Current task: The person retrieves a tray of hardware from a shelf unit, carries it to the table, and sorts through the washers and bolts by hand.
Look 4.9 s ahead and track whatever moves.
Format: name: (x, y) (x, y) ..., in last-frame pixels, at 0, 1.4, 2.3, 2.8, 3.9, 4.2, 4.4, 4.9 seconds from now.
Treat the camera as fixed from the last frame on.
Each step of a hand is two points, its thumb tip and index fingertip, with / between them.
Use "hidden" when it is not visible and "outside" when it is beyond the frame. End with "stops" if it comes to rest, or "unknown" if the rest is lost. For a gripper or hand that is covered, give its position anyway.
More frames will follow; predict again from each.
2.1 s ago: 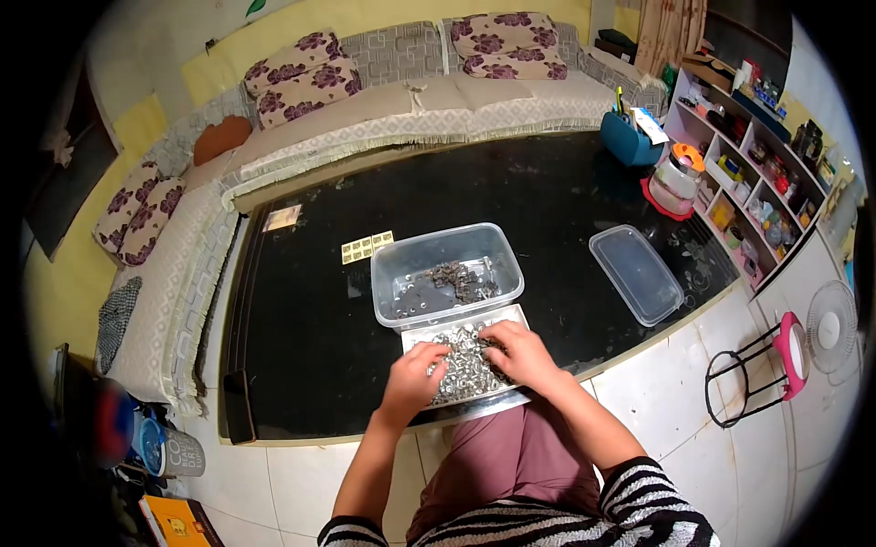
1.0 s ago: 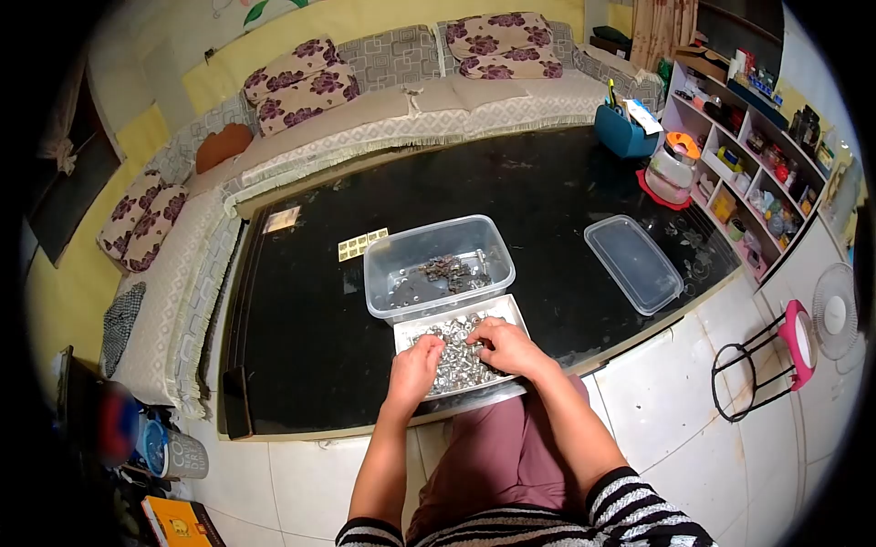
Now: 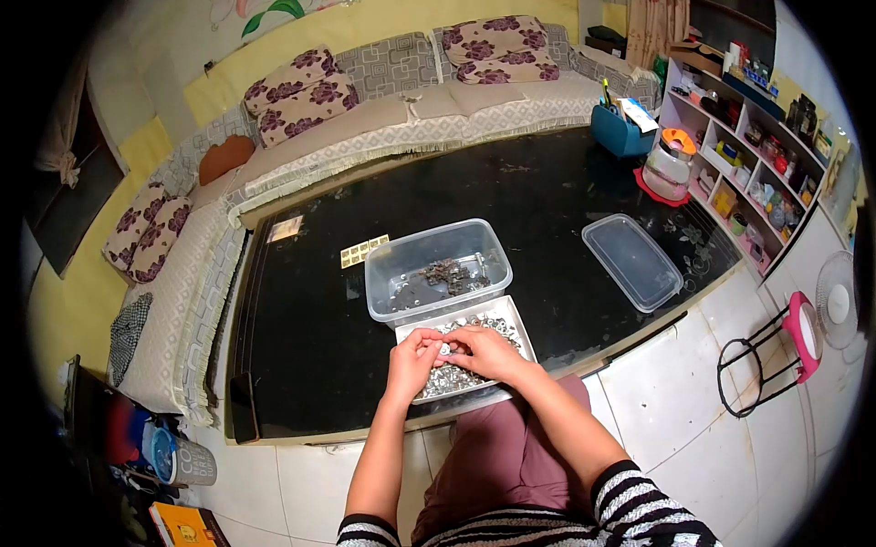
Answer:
left hand: (439, 342)/(441, 338) (447, 346)/(451, 338) (451, 346)/(454, 338) (452, 345)/(454, 337) (438, 357)/(434, 352) (434, 361)/(428, 350) (443, 384)/(436, 353) (458, 378)/(457, 353)
right hand: (455, 357)/(449, 339) (456, 348)/(452, 334) (456, 350)/(452, 334) (455, 349)/(454, 334) (485, 366)/(479, 352) (495, 350)/(486, 338) (494, 365)/(487, 336) (481, 367)/(474, 343)

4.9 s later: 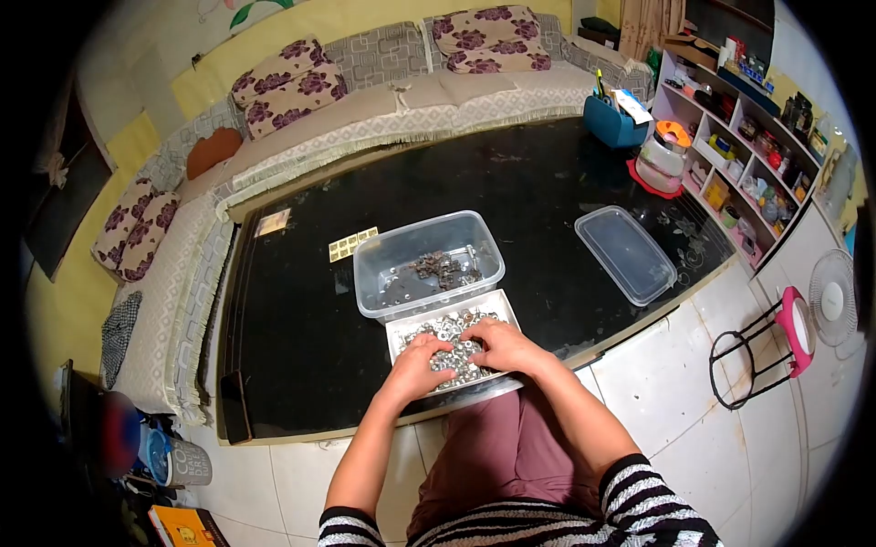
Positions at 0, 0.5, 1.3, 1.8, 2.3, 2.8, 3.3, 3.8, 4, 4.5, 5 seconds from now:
small metal bolt: hidden hidden (470, 324) (468, 332) (468, 331) (476, 322) (479, 320) (519, 313) (521, 315) (519, 317) hidden
left hand: (451, 374)/(450, 349) (449, 354)/(454, 336) (438, 343)/(445, 326) (472, 350)/(468, 327) (459, 333)/(460, 326) (453, 349)/(452, 333) (444, 385)/(429, 340) (444, 384)/(439, 352) (445, 379)/(441, 353) (456, 336)/(464, 327) (447, 348)/(456, 328)
right hand: (474, 362)/(466, 339) (471, 344)/(472, 337) (476, 329)/(474, 329) (478, 331)/(475, 326) (476, 333)/(476, 329) (480, 326)/(481, 321) (482, 324)/(481, 316) (525, 308)/(524, 302) (524, 312)/(523, 307) (523, 315)/(521, 309) unknown

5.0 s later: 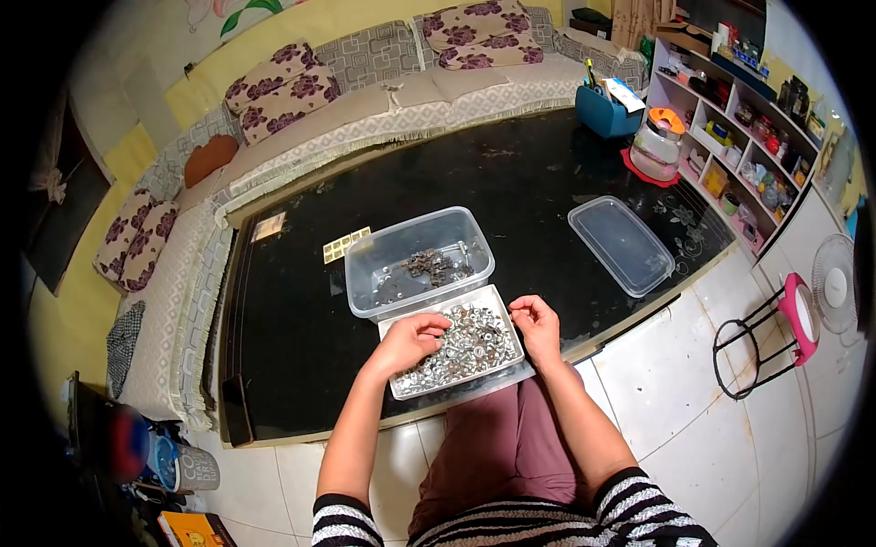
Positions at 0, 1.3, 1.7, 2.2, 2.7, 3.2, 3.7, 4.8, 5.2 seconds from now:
left hand: (439, 346)/(448, 325) (456, 363)/(471, 349) (437, 337)/(442, 325) (410, 388)/(414, 349) (433, 373)/(432, 345) (421, 340)/(426, 324) (446, 369)/(451, 344) (435, 348)/(437, 333) (466, 371)/(481, 343)

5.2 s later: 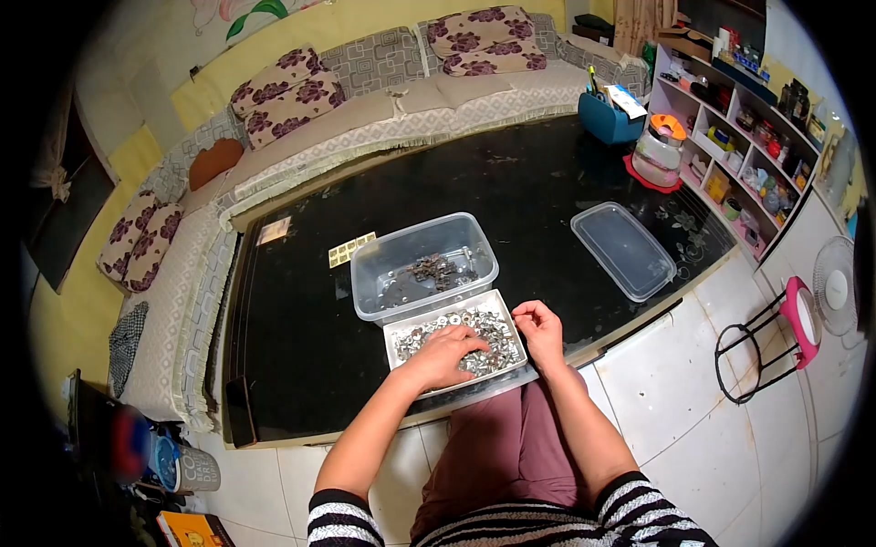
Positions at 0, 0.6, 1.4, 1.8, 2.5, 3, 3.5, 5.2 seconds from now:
left hand: (470, 374)/(485, 347) (493, 357)/(505, 341) (435, 344)/(442, 331) (425, 345)/(427, 339) stops

